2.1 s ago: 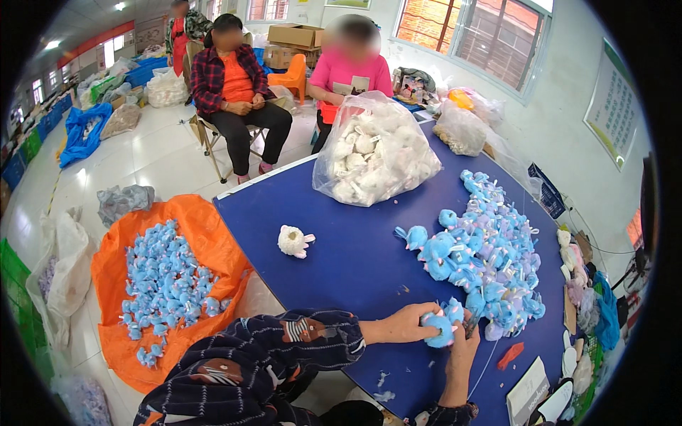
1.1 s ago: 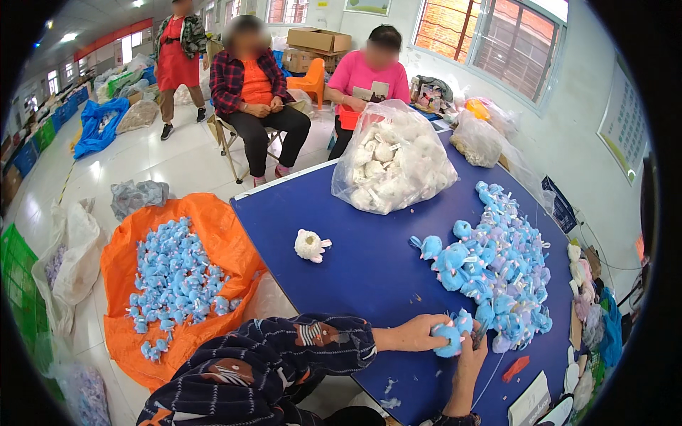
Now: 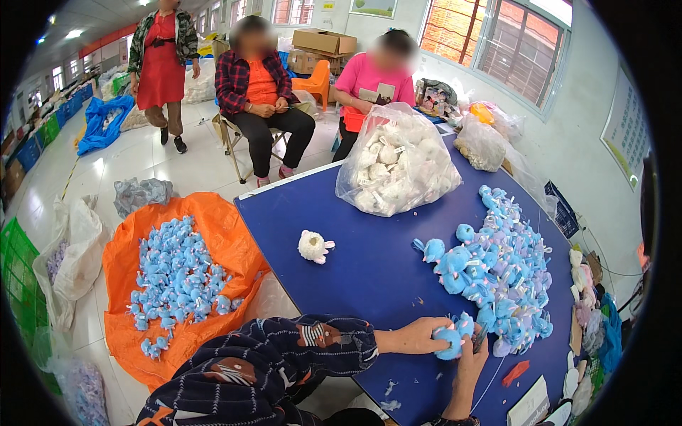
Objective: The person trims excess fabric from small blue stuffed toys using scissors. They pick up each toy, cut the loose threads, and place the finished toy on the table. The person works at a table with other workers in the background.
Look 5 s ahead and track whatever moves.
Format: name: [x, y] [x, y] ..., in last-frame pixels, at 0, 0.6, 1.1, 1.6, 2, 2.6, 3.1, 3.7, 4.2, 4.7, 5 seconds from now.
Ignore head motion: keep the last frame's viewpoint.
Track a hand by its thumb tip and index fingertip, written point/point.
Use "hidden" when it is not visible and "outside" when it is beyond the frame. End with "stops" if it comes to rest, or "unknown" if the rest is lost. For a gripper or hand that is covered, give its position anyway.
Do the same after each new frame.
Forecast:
small blue plush toy: [451, 341] [449, 340] [451, 337] [451, 330] [451, 330] [452, 331] [451, 330] [448, 335] [447, 332] [428, 281] [219, 227]
left hand: [447, 346]/[452, 332] [443, 343]/[452, 331] [442, 338]/[454, 324] [454, 319]/[457, 316] [455, 321]/[456, 321] [454, 324]/[455, 323] [454, 328]/[455, 323] [455, 328]/[450, 328] [455, 307]/[452, 324] [415, 254]/[434, 267] [269, 208]/[301, 176]
right hand: [465, 336]/[471, 325] [465, 335]/[471, 325] [473, 336]/[487, 324] [463, 339]/[478, 327] [459, 340]/[473, 329] stops

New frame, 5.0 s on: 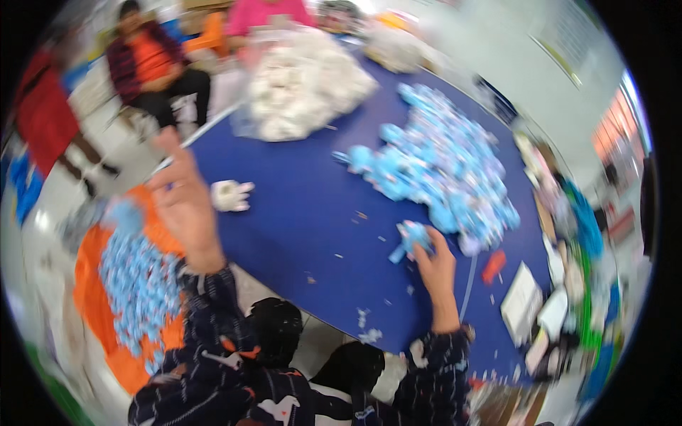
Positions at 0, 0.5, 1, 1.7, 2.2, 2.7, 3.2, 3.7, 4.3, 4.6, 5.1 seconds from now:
small metal thread snips: [440, 246] [435, 247] [437, 256] [436, 248] [442, 246] [436, 247] [450, 256] [447, 225] [458, 230] [446, 235] [426, 248]
small blue plush toy: hidden [454, 220] [454, 220] [454, 220] [454, 220] [454, 220] [454, 220] [447, 218] [417, 238] [408, 238] [402, 222]
left hand: [166, 176]/[185, 130] [409, 225]/[406, 213] [405, 243]/[413, 220] [402, 237]/[408, 216] [404, 237]/[405, 215] [408, 237]/[411, 221] [385, 223]/[401, 207] [388, 210]/[391, 209] [401, 222]/[402, 213] [402, 244]/[409, 225] [390, 216]/[396, 201]
right hand: [423, 248]/[434, 233] [419, 250]/[441, 227] [417, 251]/[432, 229] [418, 248]/[417, 240] [429, 248]/[424, 248] [419, 244]/[417, 244] [432, 246]/[427, 250] [434, 218]/[443, 212] [441, 224]/[432, 220] [433, 227]/[432, 220] [412, 240]/[415, 237]

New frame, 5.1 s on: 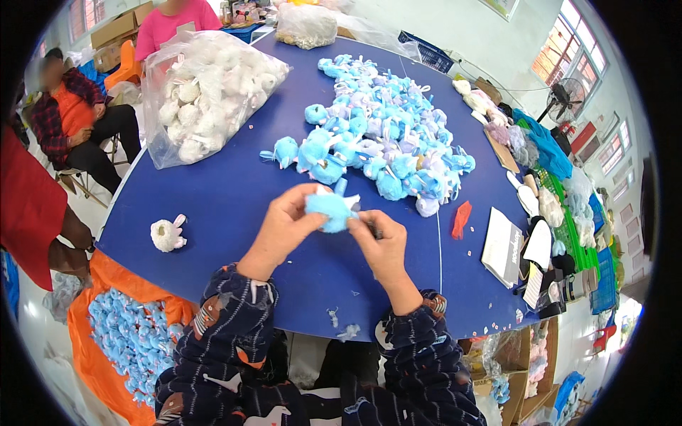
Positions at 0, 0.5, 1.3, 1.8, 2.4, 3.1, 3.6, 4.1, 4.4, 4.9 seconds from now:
small metal thread snips: [370, 225] [346, 166] [382, 214] [362, 218] [350, 186] [381, 214] [363, 217] [369, 213] [364, 214] [366, 218]
small blue plush toy: [374, 167] [357, 184] [331, 210] [332, 212] hidden hidden hidden hidden hidden hidden
small blue plush toy: [328, 169] [328, 169] [328, 169] [328, 169] [328, 169] [338, 211] [344, 211] [347, 208] [342, 210] [344, 220]
left hand: [317, 206]/[320, 186] [290, 179]/[306, 182] [334, 212]/[338, 194] [329, 214]/[331, 197] [264, 171]/[284, 174] [334, 219]/[334, 197] [341, 228]/[339, 198] [339, 228]/[336, 202] [338, 226]/[335, 201] [337, 228]/[335, 212]
right hand: [351, 221]/[354, 217] [339, 165]/[348, 158] [356, 210]/[357, 201] [340, 217]/[348, 209] [337, 186]/[347, 180] [351, 219]/[361, 198] [352, 219]/[354, 203] [355, 216]/[358, 196] [351, 218]/[352, 199] [343, 224]/[347, 212]

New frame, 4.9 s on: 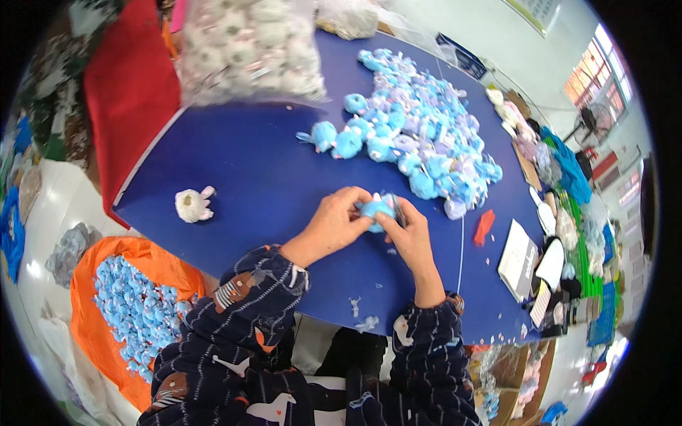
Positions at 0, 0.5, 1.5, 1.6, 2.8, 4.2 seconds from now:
small metal thread snips: [399, 212] [412, 203] [396, 210] [396, 210] [413, 204] [387, 206]
small blue plush toy: [376, 212] [385, 202] [364, 203] [364, 204] [370, 208] [363, 201]
left hand: [369, 218]/[368, 203] [370, 206]/[358, 184] [367, 198]/[366, 187] [366, 197]/[366, 187] [369, 215]/[371, 191] [353, 181]/[368, 175]
right hand: [376, 215]/[380, 204] [392, 201]/[388, 196] [380, 214]/[376, 209] [380, 214]/[376, 208] [396, 202]/[387, 210] [383, 213]/[387, 200]

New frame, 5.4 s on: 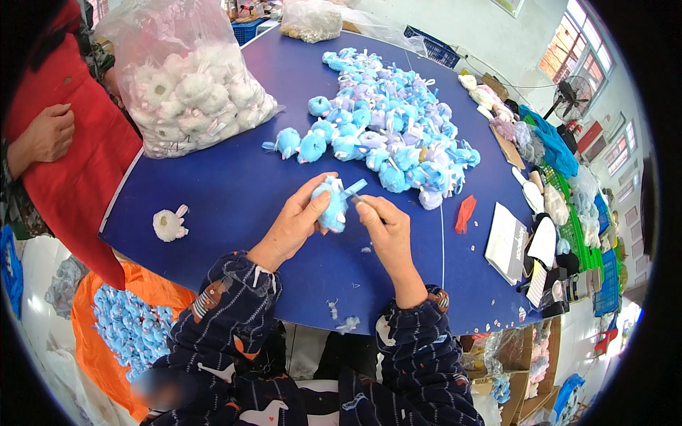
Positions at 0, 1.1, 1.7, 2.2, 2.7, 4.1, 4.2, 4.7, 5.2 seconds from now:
small metal thread snips: [362, 203] [326, 172] [345, 191] [370, 223] [392, 207] [387, 211] [381, 215] [383, 218] [370, 214]
small blue plush toy: [288, 142] [288, 142] [329, 181] [356, 201] [347, 207] [354, 214] [352, 218] [353, 218] [345, 213]
small blue plush toy: [312, 147] [312, 147] [355, 181] [373, 192] stops
left hand: [326, 193]/[336, 179] outside [274, 273]/[288, 269] [345, 195]/[350, 196] [348, 207]/[344, 176] [351, 217]/[349, 196] [354, 225]/[353, 202] [355, 228]/[356, 205] [341, 218]/[344, 196]
right hand: [357, 209]/[357, 199] [318, 172]/[326, 153] [341, 198]/[341, 173] [361, 223]/[367, 193] [376, 207]/[381, 195] [368, 211]/[366, 208] [364, 214]/[364, 213] [366, 217]/[366, 216] [369, 222]/[371, 206]

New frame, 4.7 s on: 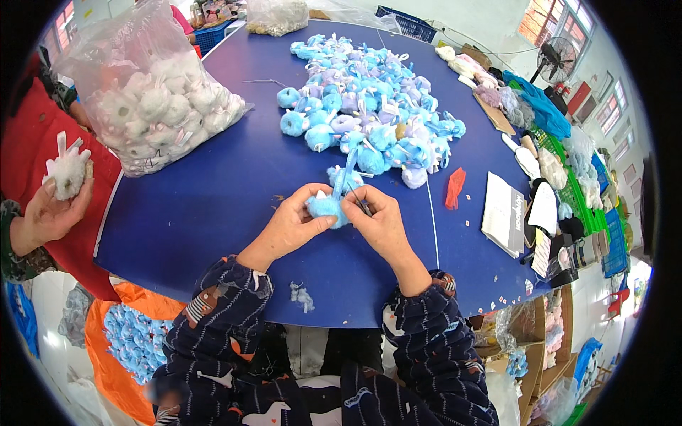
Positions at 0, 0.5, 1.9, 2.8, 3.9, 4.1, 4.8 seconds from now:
small metal thread snips: [362, 204] [347, 202] [398, 183] [388, 180] [370, 182] [365, 187] [337, 208]
small blue plush toy: [329, 209] [319, 204] [332, 198] [322, 182] hidden hidden hidden
small blue plush toy: [343, 179] [343, 179] hidden hidden [330, 185] [322, 192] [318, 204]
left hand: [333, 219]/[332, 194] [316, 210]/[318, 187] [338, 195]/[342, 173] [320, 178]/[334, 157] [311, 198]/[304, 177] [317, 201]/[317, 177] [322, 214]/[326, 189]
right hand: [343, 205]/[345, 204] [346, 211]/[347, 193] [381, 178]/[381, 170] [376, 178]/[379, 170] [350, 182]/[350, 185] [345, 189]/[344, 191] [328, 212]/[332, 192]

